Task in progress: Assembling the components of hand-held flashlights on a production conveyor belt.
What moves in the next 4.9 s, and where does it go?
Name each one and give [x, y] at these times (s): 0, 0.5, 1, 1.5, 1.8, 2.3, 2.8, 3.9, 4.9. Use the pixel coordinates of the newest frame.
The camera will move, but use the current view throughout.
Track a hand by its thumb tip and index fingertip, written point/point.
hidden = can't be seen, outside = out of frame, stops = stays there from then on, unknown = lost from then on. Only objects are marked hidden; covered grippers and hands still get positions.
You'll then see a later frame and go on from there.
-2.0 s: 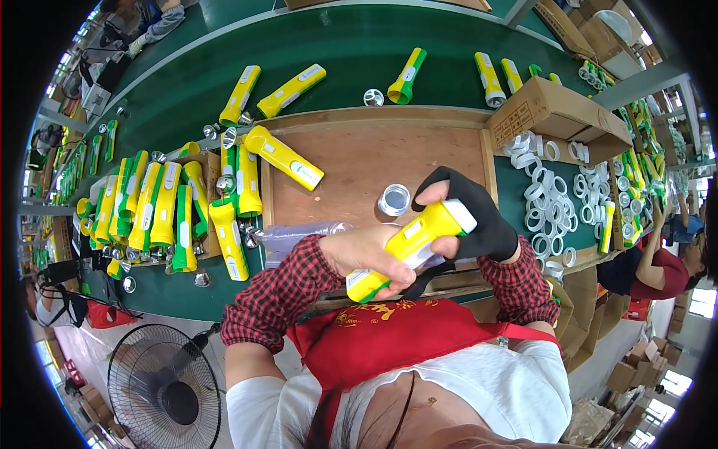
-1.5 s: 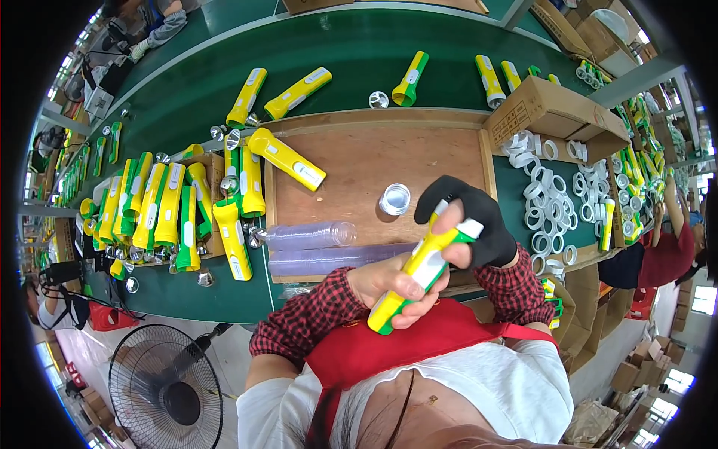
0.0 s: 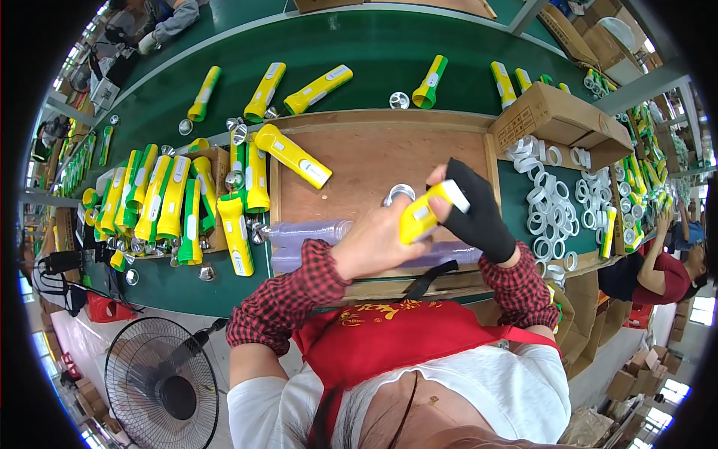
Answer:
yellow and green flashlight: [421, 218] [424, 194] [476, 51] [476, 63] [492, 86] stops
yellow and green flashlight: [429, 82] [429, 82] [442, 72] [446, 66] [420, 176] [388, 286] [383, 280] [385, 298] [409, 273]
silver reflector cup: [398, 101] [398, 101] [396, 68] [393, 42] [436, 106] [410, 178] [385, 245] hidden hidden
white plastic ring: [455, 195] [475, 106] [481, 67] [487, 83] [494, 103] stops
white plastic ring: hidden hidden hidden hidden hidden hidden hidden [390, 257] [437, 226]
left hand: [422, 251]/[416, 218] [411, 219]/[402, 194] [436, 87]/[434, 91] [423, 57]/[414, 60] [418, 128]/[423, 123] [400, 241]/[405, 237] [387, 239]/[398, 235] [400, 274]/[409, 258] [414, 295]/[421, 282]
right hand: [435, 206]/[437, 189] [459, 154]/[439, 166] [467, 73]/[485, 64] [479, 73]/[477, 70] [444, 111]/[434, 104] [413, 246]/[404, 231] [405, 230]/[405, 199] [404, 269]/[394, 256] [429, 250]/[437, 217]

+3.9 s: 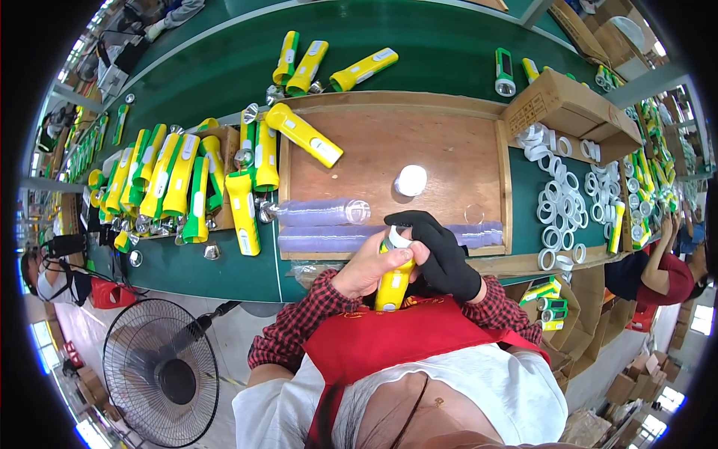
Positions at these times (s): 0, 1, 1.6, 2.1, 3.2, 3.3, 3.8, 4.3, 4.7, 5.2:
yellow and green flashlight: [394, 275] [420, 247] [414, 196] [425, 56] [479, 64] stops
yellow and green flashlight: [363, 70] [363, 70] [363, 70] [369, 59] [396, 233] [400, 248] [392, 260] [403, 267] [396, 272] [391, 271]
silver reflector cup: [316, 88] [316, 88] [316, 88] hidden hidden hidden [394, 225] [404, 232] [398, 237] hidden
white plastic ring: [399, 236] [448, 203] [441, 164] hidden [487, 82] stops
left hand: [409, 253]/[418, 238] [423, 274]/[430, 262] [414, 235]/[407, 208] [378, 79]/[355, 73] [408, 191]/[416, 194] [406, 211]/[415, 213] [400, 223]/[405, 218] [416, 236]/[416, 228] [408, 241]/[409, 232] [408, 244]/[407, 228]
right hand: [413, 247]/[403, 234] [440, 226]/[449, 192] [445, 173]/[426, 165] [455, 50]/[458, 49] [418, 198]/[400, 176] [416, 224]/[399, 200] [416, 198]/[421, 171] [485, 183]/[488, 168] [539, 153]/[547, 154] [415, 248]/[406, 231]

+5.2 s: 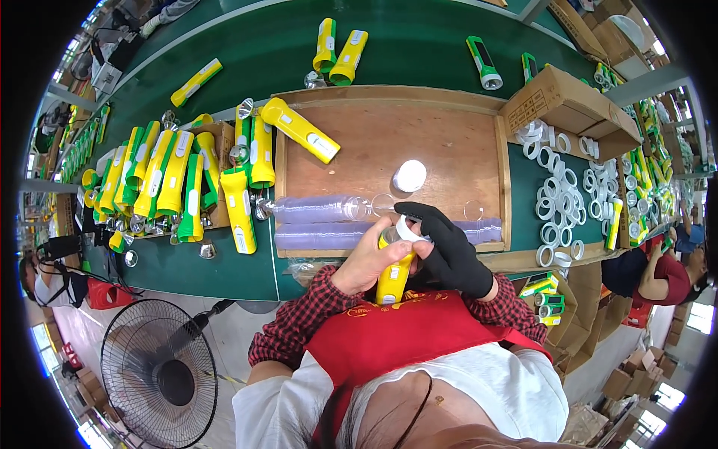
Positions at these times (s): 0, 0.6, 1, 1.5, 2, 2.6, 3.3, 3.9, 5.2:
yellow and green flashlight: [394, 269] [423, 227] [426, 241] [421, 187] [419, 98] [447, 43] [483, 56] stops
yellow and green flashlight: [348, 58] [348, 58] [348, 58] [348, 58] [348, 58] [375, 32] [415, 236] [389, 263] [392, 275]
silver reflector cup: hidden hidden [338, 73] [338, 73] [338, 73] [338, 73] [422, 182] [388, 224] [397, 243]
white plastic ring: [409, 230] [444, 198] [456, 195] [447, 164] hidden hidden [490, 76] stops
left hand: [409, 241]/[408, 224] [437, 249]/[413, 196] [436, 264]/[440, 249] [414, 208]/[398, 184] [421, 134]/[397, 114] [375, 49]/[371, 52] [417, 187]/[424, 187] [397, 226]/[398, 218] [410, 253]/[411, 233]
right hand: [417, 245]/[408, 228] [430, 216]/[437, 193] [442, 220]/[450, 184] [420, 170]/[428, 158] [440, 75]/[429, 84] [450, 71]/[455, 57] [432, 195]/[420, 173] [409, 187]/[417, 160] [432, 230]/[435, 194]

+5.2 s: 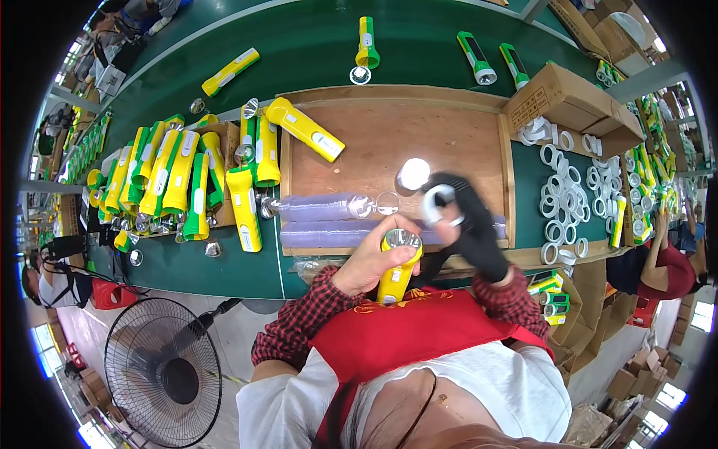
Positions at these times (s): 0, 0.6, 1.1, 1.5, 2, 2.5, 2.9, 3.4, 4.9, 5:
yellow and green flashlight: [396, 271] [396, 268] [419, 203] [416, 192] [422, 209] [428, 212] [428, 200] [440, 43] [487, 58] [487, 58]
yellow and green flashlight: [367, 43] [367, 43] [367, 43] [367, 43] [367, 43] [367, 43] [367, 43] [367, 43] [406, 265] [401, 264]
silver reflector cup: [360, 75] [360, 75] [360, 75] [360, 75] [360, 75] [360, 75] [360, 75] [360, 75] hidden [412, 225]
white plastic ring: [441, 204] [407, 239] [444, 177] [441, 170] [469, 169] [473, 178] [470, 98] [465, 52] [493, 76] [493, 76]
left hand: [414, 250]/[415, 230] [394, 215]/[414, 212] [411, 227]/[403, 196] [403, 220]/[397, 184] [424, 250]/[430, 238] [431, 250]/[437, 228] [434, 235]/[433, 224] [377, 59]/[381, 37] [425, 233]/[434, 215] [414, 224]/[420, 217]
right hand: [436, 227]/[438, 191] [401, 255]/[409, 231] [427, 189]/[445, 163] [421, 173]/[430, 157] [447, 204]/[442, 164] [439, 194]/[449, 169] [467, 150]/[439, 162] [452, 59]/[463, 47] [426, 254]/[414, 239] [430, 231]/[427, 205]

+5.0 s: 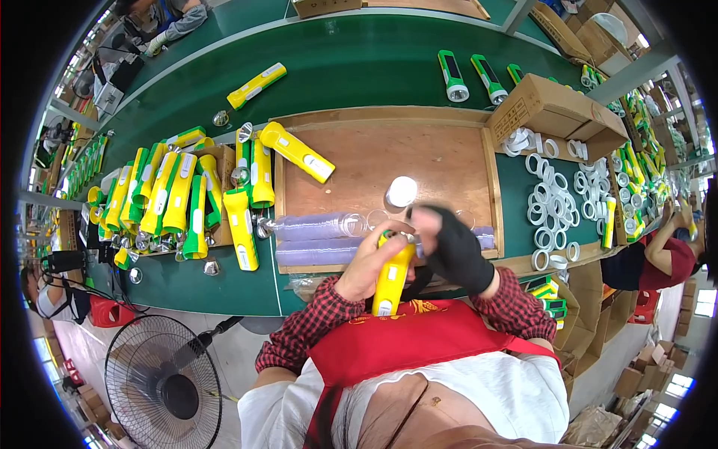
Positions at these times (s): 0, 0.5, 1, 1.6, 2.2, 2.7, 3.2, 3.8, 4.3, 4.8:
yellow and green flashlight: [392, 275] [386, 275] [396, 279] [391, 288] [400, 257] [404, 212] [413, 218] [405, 62] [445, 74] [445, 74]
yellow and green flashlight: [297, 153] [297, 153] [297, 153] [297, 153] [297, 153] [297, 153] [297, 153] [297, 153] [299, 135] [373, 234]
silver reflector cup: [245, 132] [245, 132] [245, 132] [245, 132] [245, 132] [245, 132] [245, 132] [254, 106] [264, 81] [383, 166]
white plastic ring: hidden hidden hidden [398, 250] [415, 229] [433, 184] [444, 183] [440, 63] [447, 74] [458, 93]
left hand: [403, 238]/[409, 232] [384, 233]/[399, 233] [402, 250]/[406, 243] [408, 266]/[413, 248] [417, 263]/[395, 213] [396, 241]/[390, 213] [406, 251]/[405, 209] [294, 123]/[264, 111] [297, 116]/[279, 102] [373, 188]/[377, 176]
right hand: [419, 244]/[413, 218] [407, 215]/[412, 185] [517, 206]/[531, 202] [414, 258]/[403, 235] [409, 245]/[414, 223] [419, 203]/[429, 180] [434, 192]/[422, 179] [436, 57]/[440, 52] [400, 84]/[404, 75] [400, 167]/[389, 159]

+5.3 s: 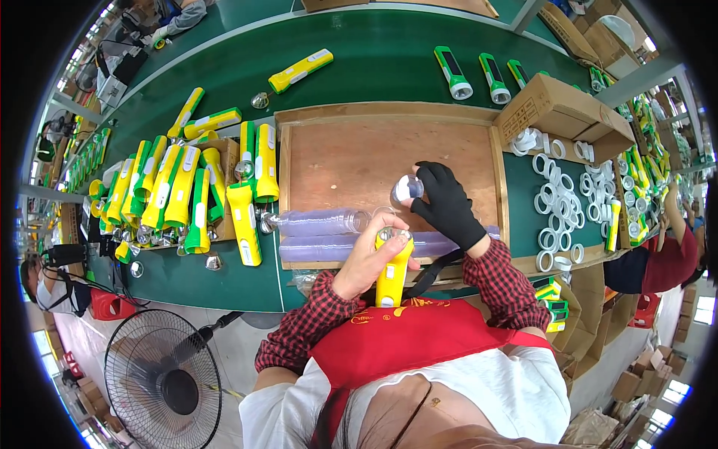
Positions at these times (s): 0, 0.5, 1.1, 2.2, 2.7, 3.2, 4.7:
yellow and green flashlight: [392, 268] [391, 267] [400, 273] [398, 273] [421, 257] [409, 206] [433, 54]
yellow and green flashlight: [301, 71] [301, 71] [301, 71] [301, 71] [301, 71] [301, 71] [360, 56]
silver reflector cup: [392, 236] [393, 232] [409, 238] hidden hidden hidden hidden
silver reflector cup: [260, 101] [260, 101] [260, 101] [260, 101] [260, 101] [260, 101] [311, 38]
white plastic ring: hidden hidden hidden [408, 243] [449, 207] [437, 182] hidden
left hand: [403, 238]/[405, 228] [392, 232]/[402, 226] [413, 238]/[413, 232] [403, 235]/[416, 225] [424, 290]/[433, 276] [404, 239]/[395, 217] [342, 62]/[333, 62]
right hand: [410, 198]/[418, 171] [419, 223]/[419, 194] [524, 136]/[533, 131] [402, 256]/[409, 230] [444, 232]/[445, 188] [422, 190]/[428, 174] [421, 73]/[419, 72]

